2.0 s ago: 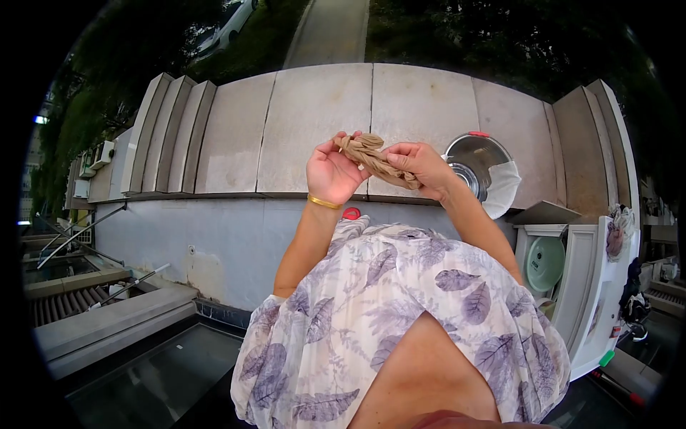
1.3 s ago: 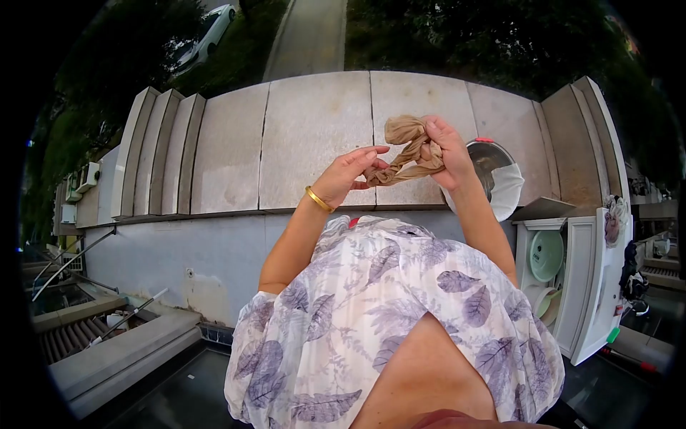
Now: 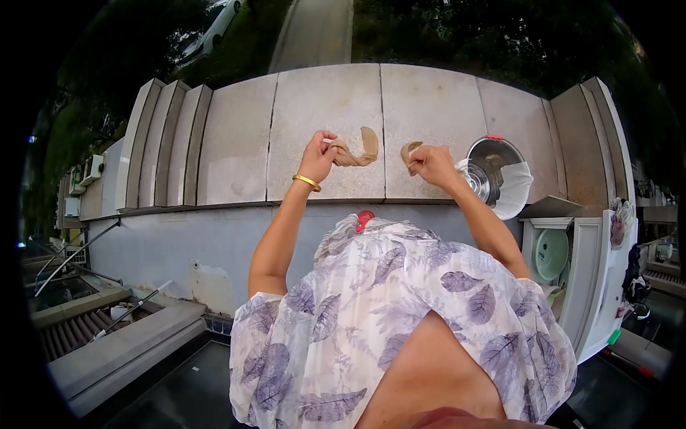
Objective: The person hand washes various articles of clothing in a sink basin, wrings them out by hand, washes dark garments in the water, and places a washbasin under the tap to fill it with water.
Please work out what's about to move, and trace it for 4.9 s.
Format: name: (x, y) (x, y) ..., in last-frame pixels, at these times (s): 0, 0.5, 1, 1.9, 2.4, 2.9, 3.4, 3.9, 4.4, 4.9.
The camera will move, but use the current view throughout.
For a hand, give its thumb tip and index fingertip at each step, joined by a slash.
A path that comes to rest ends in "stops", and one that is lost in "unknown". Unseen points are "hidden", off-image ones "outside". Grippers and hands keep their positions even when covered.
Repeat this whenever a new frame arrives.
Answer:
tan nylon sock: (359, 156) (340, 170) (390, 166) (324, 126) (330, 119) (369, 114) (335, 134) stops
tan nylon sock: (409, 154) (402, 159) (400, 182) (330, 123) (336, 115) (374, 109) (338, 128) stops
left hand: (337, 147)/(338, 142) (336, 161)/(342, 155) (391, 175)/(389, 150) (327, 111)/(327, 118) (327, 104)/(326, 107) (360, 102)/(359, 102) (275, 177)/(272, 180) (325, 190)/(325, 192) (387, 177)/(385, 179) (389, 179)/(386, 179)
right hand: (414, 155)/(414, 155) (401, 148)/(399, 146) (395, 152)/(387, 146) (464, 221)/(464, 217) (462, 256)/(463, 252) (457, 289)/(457, 286) (457, 322)/(458, 320) (439, 330)/(439, 326) (353, 352)/(348, 351) (375, 337)/(376, 334)

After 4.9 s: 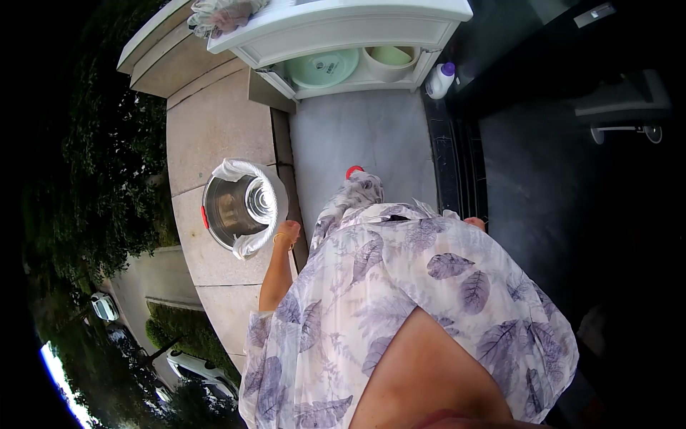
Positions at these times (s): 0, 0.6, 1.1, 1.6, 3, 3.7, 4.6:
beige crumpled garment: hidden (373, 27) (336, 85) (341, 118) (367, 112) (359, 87) (357, 113)
left hand: (299, 225)/(300, 226) (310, 123)/(312, 118) (321, 99)/(315, 88) (330, 110)/(304, 115) (352, 117)/(347, 108) (344, 77)/(358, 78) (350, 90)/(361, 87)
right hand: (466, 221)/(463, 220) (470, 204)/(468, 199) (401, 123)/(391, 118) (368, 100)/(373, 104) (384, 116)/(391, 110) (341, 95)/(329, 103) (332, 133)/(341, 139)

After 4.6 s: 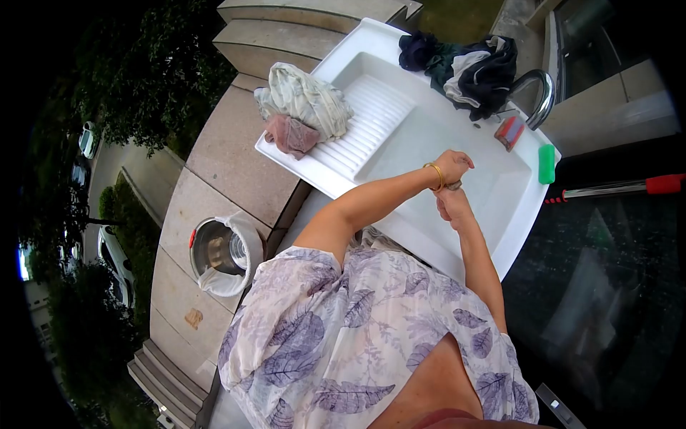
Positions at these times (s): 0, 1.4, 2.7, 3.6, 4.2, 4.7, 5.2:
beige crumpled garment: (452, 184) (307, 115) stops
black garment with white trim: (482, 75) (482, 75) (450, 173) (440, 208) stops
dark green shirt: (442, 64) (442, 64) (442, 64) (464, 114) (457, 163) (453, 162) (477, 144)
small navy garment: (417, 50) (417, 50) (417, 50) (433, 82) (419, 142) (413, 138) (411, 136)
left hand: (463, 166)/(470, 169) (288, 103)/(280, 99) (447, 89)/(436, 49) (452, 113)/(446, 98) (451, 162)/(452, 146) (454, 150)/(452, 139) (449, 203)/(455, 184)
right hand: (433, 186)/(435, 195) (451, 118)/(471, 101) (464, 218)/(459, 205) (405, 199)/(409, 191) (458, 165)/(471, 148) (456, 165)/(464, 153) (446, 214)/(459, 190)

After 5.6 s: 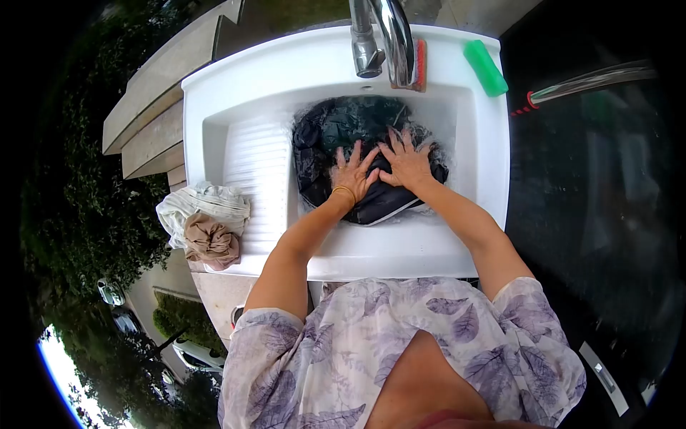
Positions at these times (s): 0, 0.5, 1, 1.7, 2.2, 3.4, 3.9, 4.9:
black garment with white trim: (377, 191) (380, 184) (380, 202) (392, 205) stops
dark green shirt: (362, 121) (362, 121) (362, 121) (393, 184) (372, 190) (398, 190) (408, 203) (469, 95)
left hand: (378, 173)/(376, 150) (367, 173)/(373, 161) (385, 154)/(366, 128) (414, 222)/(395, 220) (340, 213)/(339, 202) (331, 197)/(327, 176) (351, 171)/(348, 172) (434, 201)/(388, 120)
right hand: (382, 174)/(382, 144) (391, 174)/(386, 147) (403, 212)/(390, 209) (400, 170)/(379, 164) (396, 192)/(402, 187) (481, 164)/(477, 151) (484, 205)/(475, 187) unknown

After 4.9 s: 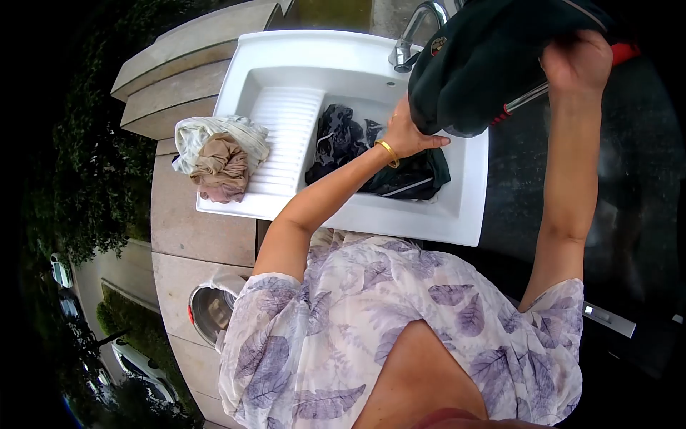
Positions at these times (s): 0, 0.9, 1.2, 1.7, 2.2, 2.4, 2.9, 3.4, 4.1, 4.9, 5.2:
dark green shirt: (482, 59) (386, 127) (384, 122) (402, 123) (397, 134) (388, 128) (386, 125) (411, 138) (379, 127) (400, 140) (400, 120)
left hand: (445, 144)/(422, 87) (385, 132)/(379, 112) (373, 134)/(372, 119) (437, 134)/(434, 124) (397, 102)/(382, 104) (361, 102)/(347, 98) (374, 125)/(372, 114) (456, 162)/(444, 155) (372, 130)/(371, 113) (363, 127)/(362, 117) (352, 78)/(353, 64)
right hand: (563, 8)/outside (401, 138)/(411, 118) (403, 139)/(403, 122) (443, 115)/(422, 109) (418, 123)/(406, 125) (429, 120)/(433, 117) (400, 135)/(399, 129) (434, 126)/(418, 120) (401, 141)/(398, 123) (464, 126)/(457, 127) (485, 126)/(476, 123)

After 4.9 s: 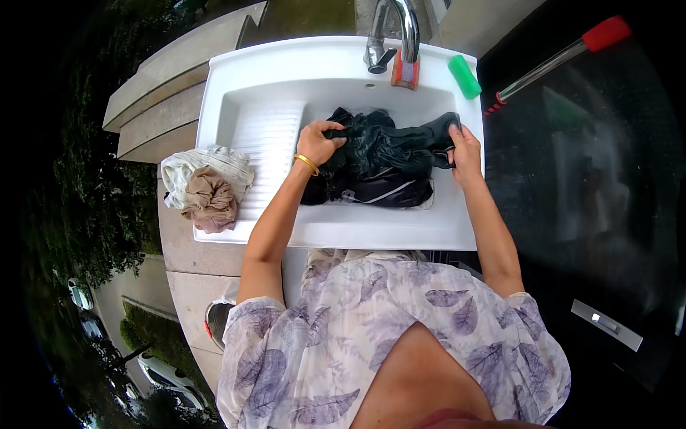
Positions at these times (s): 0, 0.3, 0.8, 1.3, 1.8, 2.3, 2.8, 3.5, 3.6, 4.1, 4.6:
dark green shirt: (386, 147) (381, 134) (351, 160) (374, 166) (388, 165) (390, 153) (383, 150) (387, 159) (393, 159) (385, 150) (382, 157)
left hand: (343, 140)/(341, 129) (307, 102)/(305, 86) (410, 176)/(425, 166) (417, 220)/(425, 211) (390, 207)/(381, 190) (349, 160)/(341, 140) (341, 164)/(333, 163) (373, 160)/(377, 148) (378, 160)/(381, 155) (400, 173)/(387, 157) (337, 128)/(338, 136)
right hand: (452, 125)/(444, 126) (474, 123)/(465, 121) (424, 147)/(425, 143) (420, 178)/(417, 171) (454, 156)/(444, 140) (438, 141)/(446, 131) (376, 181)/(373, 171) (414, 145)/(404, 142) (420, 142)/(411, 140) (413, 160)/(413, 139) (441, 158)/(433, 147)

